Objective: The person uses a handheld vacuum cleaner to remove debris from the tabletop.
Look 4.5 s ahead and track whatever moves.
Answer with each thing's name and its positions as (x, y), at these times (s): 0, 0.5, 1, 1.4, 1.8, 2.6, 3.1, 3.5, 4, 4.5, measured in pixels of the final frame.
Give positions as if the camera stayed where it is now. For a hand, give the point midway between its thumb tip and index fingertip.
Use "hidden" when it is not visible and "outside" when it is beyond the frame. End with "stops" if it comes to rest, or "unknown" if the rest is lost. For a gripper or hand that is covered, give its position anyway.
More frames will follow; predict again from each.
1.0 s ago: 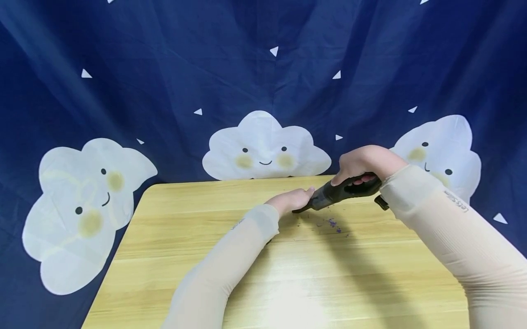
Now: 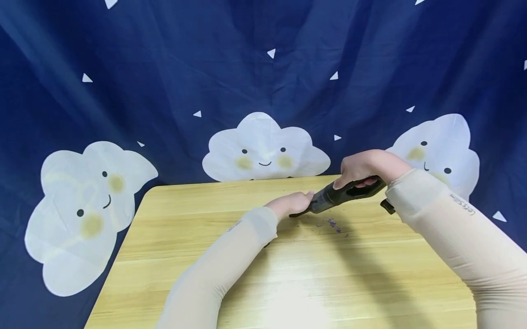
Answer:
black handheld vacuum cleaner: (339, 194) (345, 197) (346, 200) (347, 202) (348, 205) (350, 212) (349, 206) (349, 202) (342, 199) (330, 193)
left hand: (311, 195) (316, 198) (317, 202) (318, 205) (321, 205) (317, 218) (320, 209) (319, 205) (313, 201) (303, 194)
right hand: (345, 189) (351, 192) (354, 197) (356, 200) (357, 203) (357, 209) (358, 204) (357, 200) (350, 197) (338, 192)

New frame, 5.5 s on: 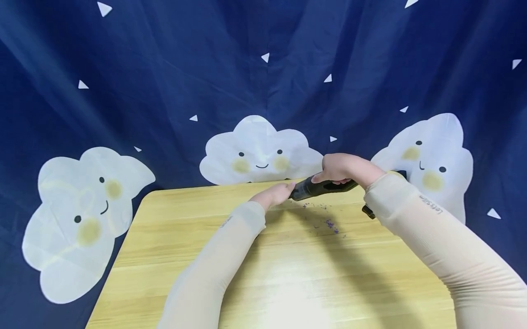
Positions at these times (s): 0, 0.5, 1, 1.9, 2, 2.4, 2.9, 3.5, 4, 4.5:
left hand: (293, 185) (294, 180) (293, 182) (298, 184) (298, 186) (296, 193) (296, 196) (297, 182) (300, 184) (304, 185)

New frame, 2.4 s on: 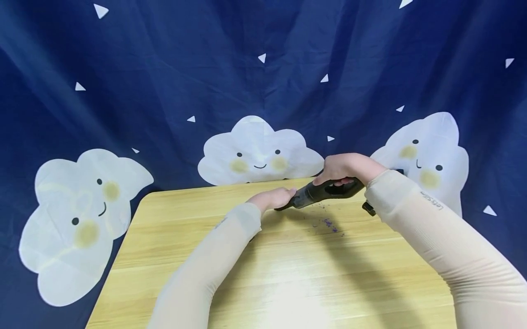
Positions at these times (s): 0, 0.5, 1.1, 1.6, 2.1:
left hand: (295, 192) (294, 196) (295, 182) (298, 184) (302, 185)

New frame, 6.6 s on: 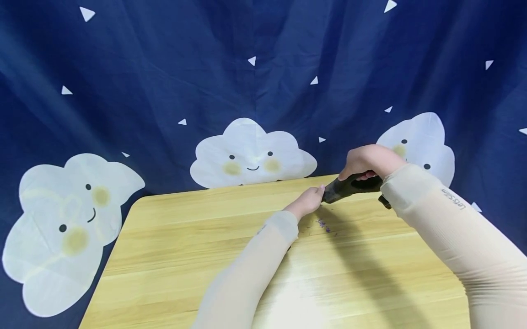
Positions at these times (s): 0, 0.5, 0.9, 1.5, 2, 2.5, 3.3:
black handheld vacuum cleaner: (344, 186) (351, 188) (353, 188) (362, 191) (376, 197) (379, 196) (354, 184)
left hand: (324, 188) (329, 190) (331, 190) (338, 192) (350, 198) (353, 199) (330, 185)
right hand: (348, 180) (353, 181) (357, 181) (367, 184) (384, 191) (387, 189) (362, 178)

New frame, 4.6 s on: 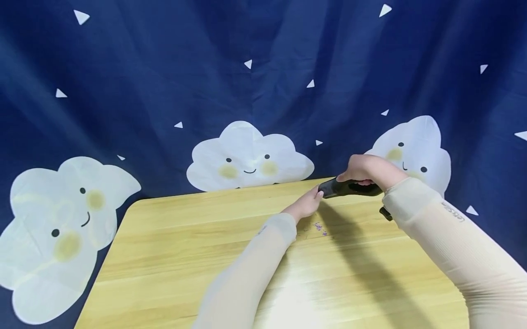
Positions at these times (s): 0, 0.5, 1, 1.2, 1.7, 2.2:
black handheld vacuum cleaner: hidden (346, 188) (347, 192) (350, 192) stops

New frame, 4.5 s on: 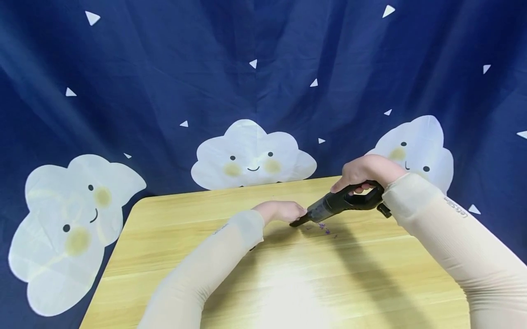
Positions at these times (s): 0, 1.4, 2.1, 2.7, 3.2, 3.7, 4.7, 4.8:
black handheld vacuum cleaner: (336, 202) (341, 200) (338, 203) (346, 205) (355, 204) (349, 202) (352, 198) (351, 197)
left hand: (306, 213) (311, 210) (309, 216) (316, 221) (324, 225) (317, 218) (320, 213) (320, 212)
right hand: (342, 195) (345, 191) (342, 194) (351, 196) (360, 196) (356, 197) (357, 191) (356, 191)

